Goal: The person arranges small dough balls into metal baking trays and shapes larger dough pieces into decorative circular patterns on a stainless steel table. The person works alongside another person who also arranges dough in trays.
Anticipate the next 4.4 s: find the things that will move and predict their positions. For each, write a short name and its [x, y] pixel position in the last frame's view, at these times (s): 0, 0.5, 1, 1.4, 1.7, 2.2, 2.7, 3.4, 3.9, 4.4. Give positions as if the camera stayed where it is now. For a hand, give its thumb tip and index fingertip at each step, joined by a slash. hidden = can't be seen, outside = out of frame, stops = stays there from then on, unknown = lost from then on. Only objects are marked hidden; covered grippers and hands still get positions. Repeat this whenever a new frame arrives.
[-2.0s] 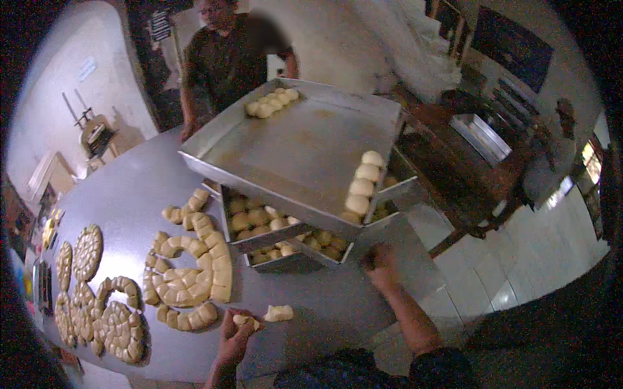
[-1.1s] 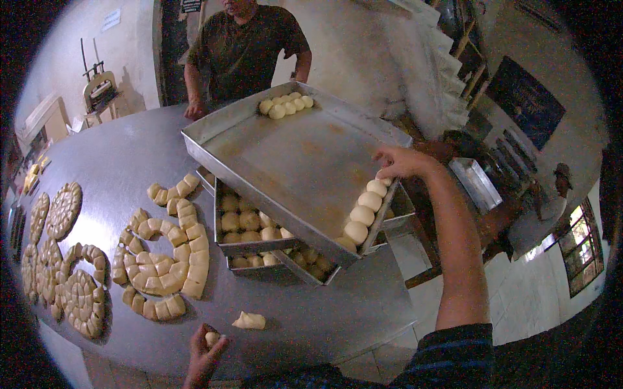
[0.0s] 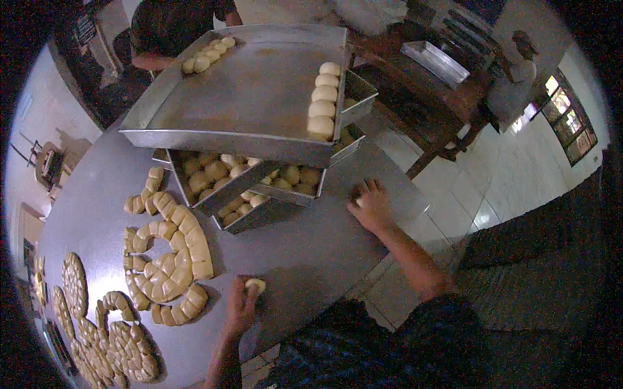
small dough ball: [360, 201] [346, 214] [392, 152] [339, 61] [326, 61] stops
small dough ball: [255, 286] [269, 269] [234, 301] [241, 308] [253, 284] [326, 203] [340, 224] [391, 168] [334, 54] hidden
left hand: [259, 289]/[255, 280] [275, 282]/[264, 268] [246, 293]/[240, 293] [248, 302]/[243, 300] [255, 295]/[258, 283] [236, 304]/[247, 295] [245, 299]/[246, 292] [268, 268]/[259, 256] [270, 269]/[259, 255] [251, 311]/[244, 299]
right hand: [350, 215]/[357, 205] [348, 204]/[348, 192] [388, 146]/[383, 137] [332, 61]/[327, 54] [317, 165]/[301, 150] [324, 216]/[323, 201] [335, 213]/[337, 202] [386, 168]/[382, 157] [328, 57]/[328, 54] [253, 118]/[240, 109]

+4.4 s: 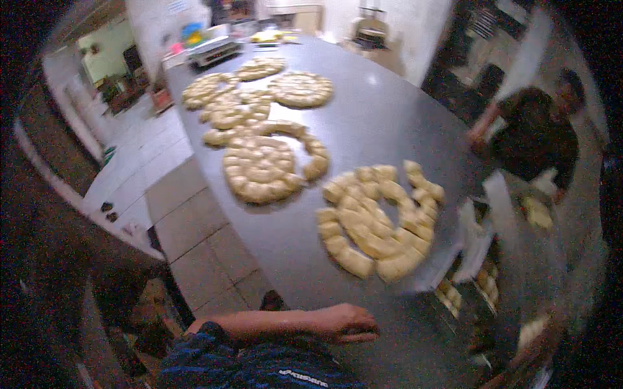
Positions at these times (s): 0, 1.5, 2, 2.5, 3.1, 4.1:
small dough ball: hidden [292, 260] outside [434, 377] [431, 378] [558, 304]
small dough ball: hidden hidden [384, 322] [300, 252] [341, 278] [350, 310]
left hand: [360, 327]/[370, 318] [264, 247]/[275, 218] [382, 327]/[381, 320] [315, 261]/[317, 254] [350, 297]/[357, 276] [372, 322]/[373, 306]
right hand: [524, 302]/[527, 288] [296, 269]/[313, 248] outside/[430, 383] [429, 370]/[437, 369] [431, 370]/[439, 368] [560, 303]/[564, 294]

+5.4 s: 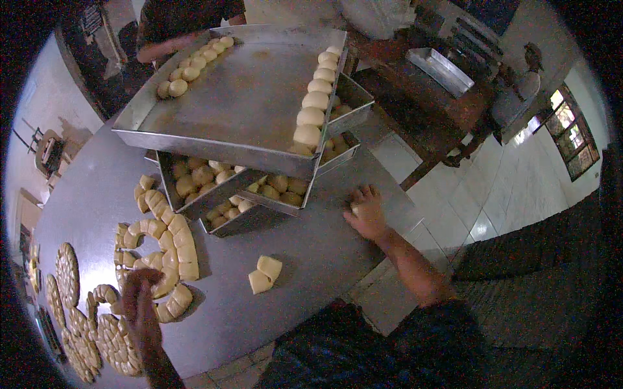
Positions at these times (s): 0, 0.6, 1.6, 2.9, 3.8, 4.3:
small dough ball: [356, 209] [376, 203] [337, 45] stops
small dough ball: [270, 267] [270, 267] [270, 267] [333, 199] [378, 144] hidden
small dough ball: [259, 282] [259, 282] [259, 282] [241, 289] [247, 295] [255, 290]
left hand: [149, 284]/[154, 276] [333, 64]/[305, 59] [177, 207]/[178, 193] [244, 304]/[231, 291] [260, 290]/[249, 294] [249, 297]/[253, 287]
right hand: [337, 221]/[342, 206] [372, 206]/[369, 196] [350, 24]/[353, 24] [335, 212]/[339, 201] [383, 152]/[370, 140] [312, 121]/[292, 98]

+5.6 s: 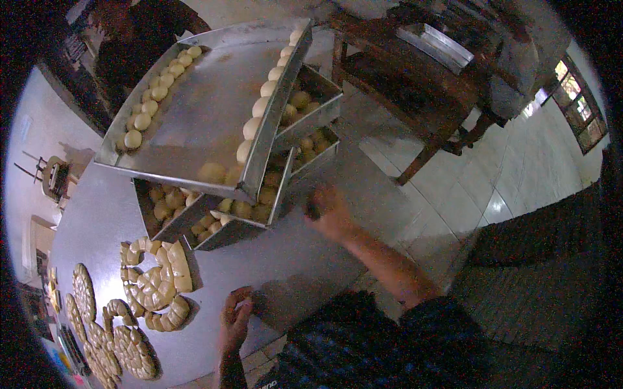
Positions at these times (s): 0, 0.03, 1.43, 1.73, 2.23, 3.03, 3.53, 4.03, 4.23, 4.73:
small dough ball: [313, 208] [311, 228] hidden hidden hidden hidden hidden hidden hidden hidden
large clump of scored dough: hidden hidden [108, 366] [108, 366] [115, 367] [76, 362] [158, 354] [242, 304] [228, 315] [229, 311]
small dough ball: hidden hidden hidden hidden hidden hidden hidden [298, 236] [337, 205] hidden
left hand: [246, 303]/[247, 294] [246, 302]/[246, 294] [210, 330]/[200, 326] [136, 383]/[139, 383] [115, 365]/[120, 370] unknown
right hand: [317, 212]/[320, 201] [315, 227]/[315, 216] [233, 325]/[215, 329] [217, 356]/[200, 353] [218, 357]/[201, 351] [207, 357]/[191, 349] [190, 301]/[177, 295] [302, 242]/[298, 224] [337, 207]/[337, 195] [307, 223]/[306, 208]

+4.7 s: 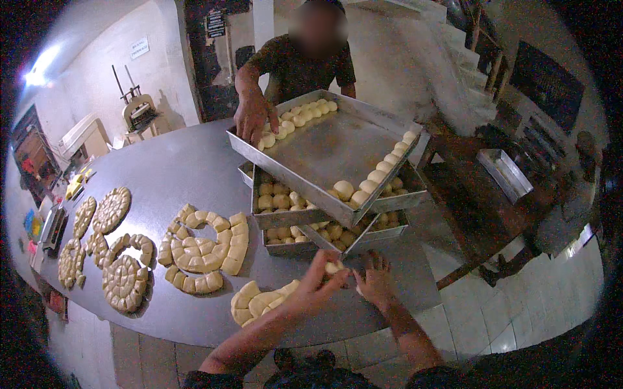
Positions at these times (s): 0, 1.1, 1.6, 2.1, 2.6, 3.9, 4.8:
small dough ball: hidden [356, 284] [399, 254] [350, 177] stops
small dough ball: [333, 267] [272, 297] [236, 325] [274, 312] [362, 275] [397, 262] [361, 167]
small dough ball: hidden hidden hidden hidden hidden [185, 303] [356, 302]
small dough ball: hidden hidden hidden hidden hidden [164, 301] [192, 297]
left hand: [342, 274]/[339, 266] [276, 300]/[270, 290] [260, 314]/[250, 311] [277, 311]/[280, 306] [228, 302]/[225, 295] [176, 302]/[163, 293] [196, 297]/[194, 290]
right hand: [359, 274]/[364, 263] [363, 279]/[367, 273] [399, 253]/[397, 242] [364, 199]/[353, 188] [358, 277]/[359, 263] [397, 258]/[395, 251] [353, 310]/[348, 295]

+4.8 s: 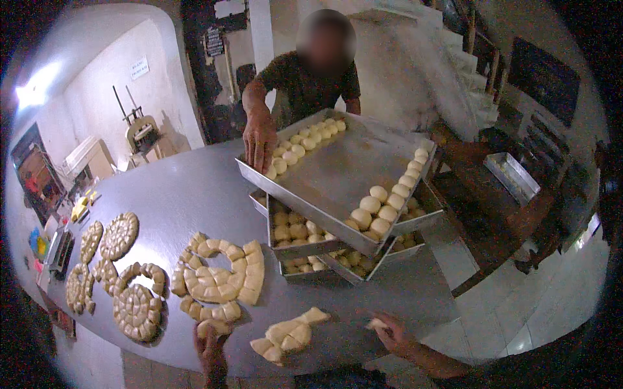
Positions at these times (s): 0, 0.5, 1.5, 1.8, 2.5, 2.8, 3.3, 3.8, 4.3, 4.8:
small dough ball: [377, 324] [399, 304] [428, 275] [384, 183] stops
small dough ball: [213, 329] [228, 338] [260, 330] [287, 331] [385, 313] [407, 302] [384, 284] [425, 273] [389, 175] [389, 175]
small dough ball: hidden hidden hidden hidden [265, 347] [243, 352] [205, 344] [233, 337] [257, 348] [384, 314]
left hand: [217, 329]/[214, 321] [230, 337]/[225, 324] [283, 329]/[272, 325] [304, 333]/[299, 330] [255, 347]/[252, 329] [231, 354]/[231, 342] [209, 342]/[203, 337] [242, 336]/[232, 327] [271, 342]/[264, 337] [264, 359]/[258, 342]
right hand: [375, 332]/[370, 318] [384, 301]/[390, 296] [433, 267]/[431, 259] [408, 157]/[404, 154] [380, 303]/[381, 292] [393, 300]/[399, 292] [385, 292]/[390, 284] [431, 266]/[429, 253] [430, 166]/[422, 163] [380, 305]/[383, 292]

